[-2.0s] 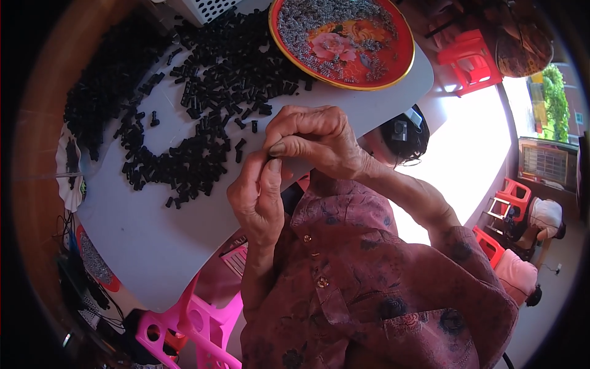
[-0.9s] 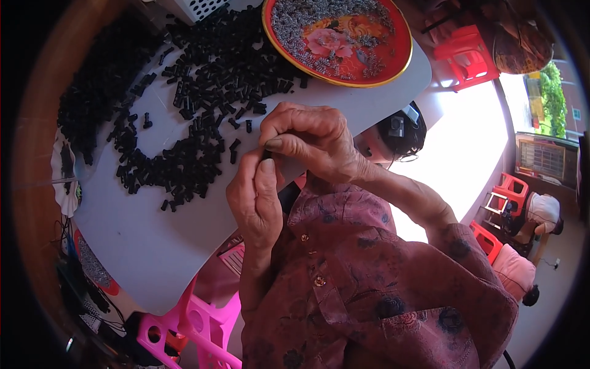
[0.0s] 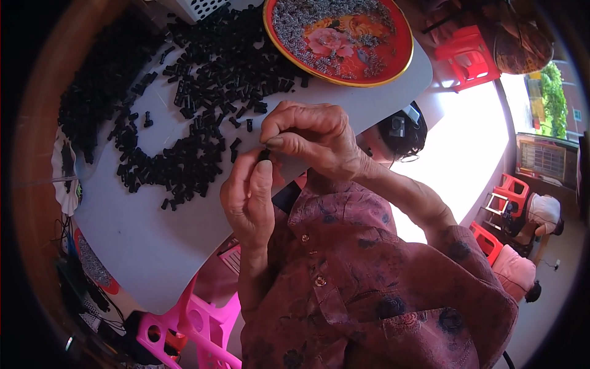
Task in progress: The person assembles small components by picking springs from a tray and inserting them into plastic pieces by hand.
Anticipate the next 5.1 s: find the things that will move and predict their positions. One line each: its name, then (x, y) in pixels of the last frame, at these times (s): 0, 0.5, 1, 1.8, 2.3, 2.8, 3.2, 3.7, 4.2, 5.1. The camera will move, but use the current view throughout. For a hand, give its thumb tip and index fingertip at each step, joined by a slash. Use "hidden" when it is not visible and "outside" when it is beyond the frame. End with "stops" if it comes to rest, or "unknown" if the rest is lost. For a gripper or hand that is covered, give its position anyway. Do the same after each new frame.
left hand: (260, 159)/(268, 151) (266, 158)/(267, 145) (266, 157)/(267, 145) (247, 157)/(257, 145) (250, 158)/(250, 144) (220, 168)/(249, 140) (260, 165)/(280, 160) (275, 159)/(286, 152) (267, 161)/(283, 157) (257, 143)/(251, 131)
right hand: (274, 144)/(266, 143) (273, 145)/(266, 140) (271, 146)/(265, 141) (266, 166)/(245, 137) (263, 169)/(252, 141) (259, 163)/(249, 123) outside (158, 68)/(148, 68) (177, 93)/(161, 92) (264, 138)/(258, 131)

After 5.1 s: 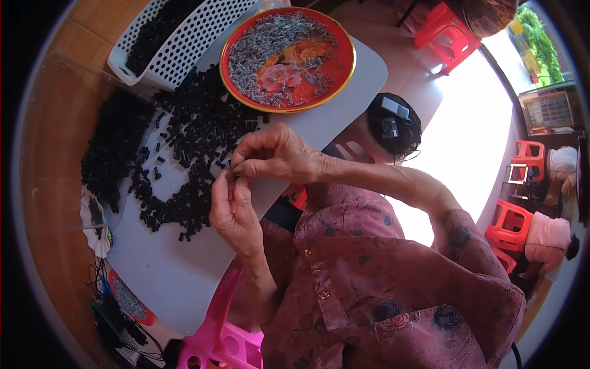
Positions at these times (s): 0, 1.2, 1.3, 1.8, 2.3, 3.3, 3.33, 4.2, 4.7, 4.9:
small black plastic sleeve: (234, 173) (247, 175) (247, 176) (249, 175) (242, 174) (254, 174) stops
left hand: (239, 178)/(234, 169) (251, 179)/(246, 173) (250, 178)/(246, 173) (250, 180)/(247, 173) (245, 180)/(242, 171) (256, 183)/(254, 175) (256, 183)/(253, 175) (257, 181)/(256, 173) (254, 181)/(253, 175) (259, 182)/(255, 174)
right hand: (241, 172)/(238, 168) (309, 48)/(302, 45) (307, 47)/(304, 47) (302, 90)/(299, 88) (244, 155)/(233, 152) (161, 154)/(155, 152) (160, 155)/(153, 154) (167, 152)/(168, 151) (182, 166)/(176, 165) (170, 165)/(167, 163)

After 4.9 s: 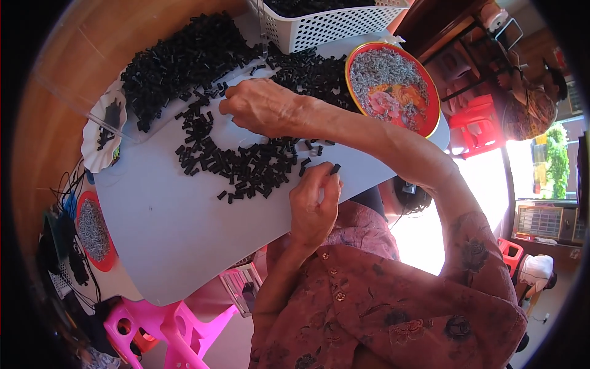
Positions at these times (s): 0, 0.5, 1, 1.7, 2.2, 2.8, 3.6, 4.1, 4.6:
small black plastic sleeve: (335, 169) (334, 168) (338, 170) (330, 170) (319, 167) (321, 167) (320, 167) (325, 167) (326, 169)
left hand: (334, 178)/(332, 170) (334, 178)/(331, 168) (335, 177)/(334, 169) (330, 178)/(328, 169) (321, 174)/(318, 165) (321, 173)/(321, 165) (322, 173)/(320, 165) (325, 174)/(323, 164) (325, 174)/(324, 163)
right hand: (241, 117)/(238, 114) (242, 92)/(235, 89) (239, 101)/(230, 101) (289, 120)/(277, 113) (346, 156)/(344, 146) (337, 158)/(333, 152) (331, 160)/(325, 153) (335, 161)/(330, 158) (336, 163)/(334, 160)

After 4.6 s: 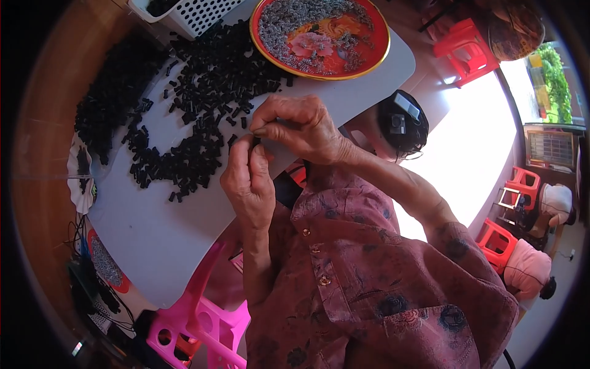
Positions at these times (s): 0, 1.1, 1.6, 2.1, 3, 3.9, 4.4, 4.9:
small black plastic sleeve: (255, 141) (245, 135) (250, 135) (254, 142) (254, 137) hidden hidden hidden
left hand: (257, 146)/(255, 135) (243, 144)/(244, 136) (246, 141)/(250, 134) (251, 145)/(263, 144) (248, 142)/(253, 137) (259, 146)/(268, 135) (264, 144)/(268, 136) (242, 142)/(250, 133)
right hand: (260, 132)/(260, 129) (265, 147)/(237, 116) (257, 150)/(240, 124) (258, 136)/(245, 129) (261, 151)/(247, 124) outside (192, 105)/(193, 99) (241, 114)/(231, 112)

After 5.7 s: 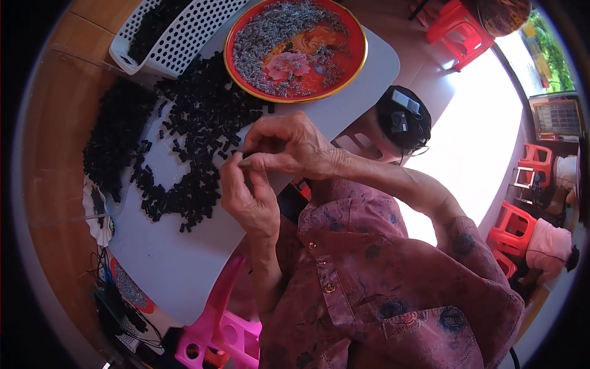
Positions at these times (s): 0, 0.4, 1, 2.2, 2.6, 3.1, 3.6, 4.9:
small black plastic sleeve: (245, 157) (241, 161) (232, 165) (248, 158) (251, 160) (241, 163) (240, 175) (249, 171)
left hand: (254, 159)/(241, 150) (253, 161)/(240, 155) (233, 169)/(230, 158) (252, 162)/(251, 151) (257, 163)/(258, 155) (253, 167)/(244, 156) (245, 180)/(240, 172) (253, 179)/(247, 170)
right hand: (250, 164)/(251, 151) (250, 160)/(251, 152) (262, 158)/(260, 151) (257, 136)/(247, 135) (253, 155)/(243, 153) (245, 156)/(237, 153) (193, 140)/(184, 136) (187, 139)/(188, 137)

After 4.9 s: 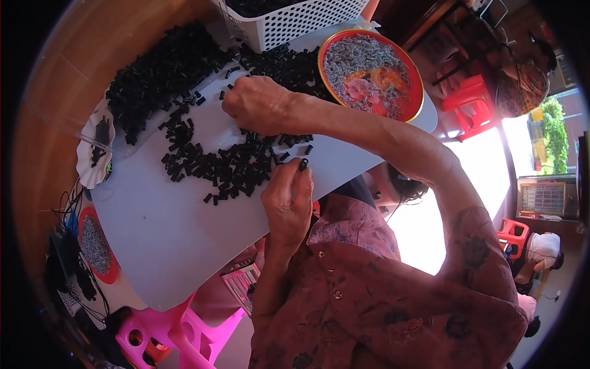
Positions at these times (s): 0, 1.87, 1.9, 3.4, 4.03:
right hand: (246, 112)/(247, 111) (311, 156)/(304, 149) (310, 157)/(304, 149) (317, 163)/(317, 159) (322, 175)/(306, 144)

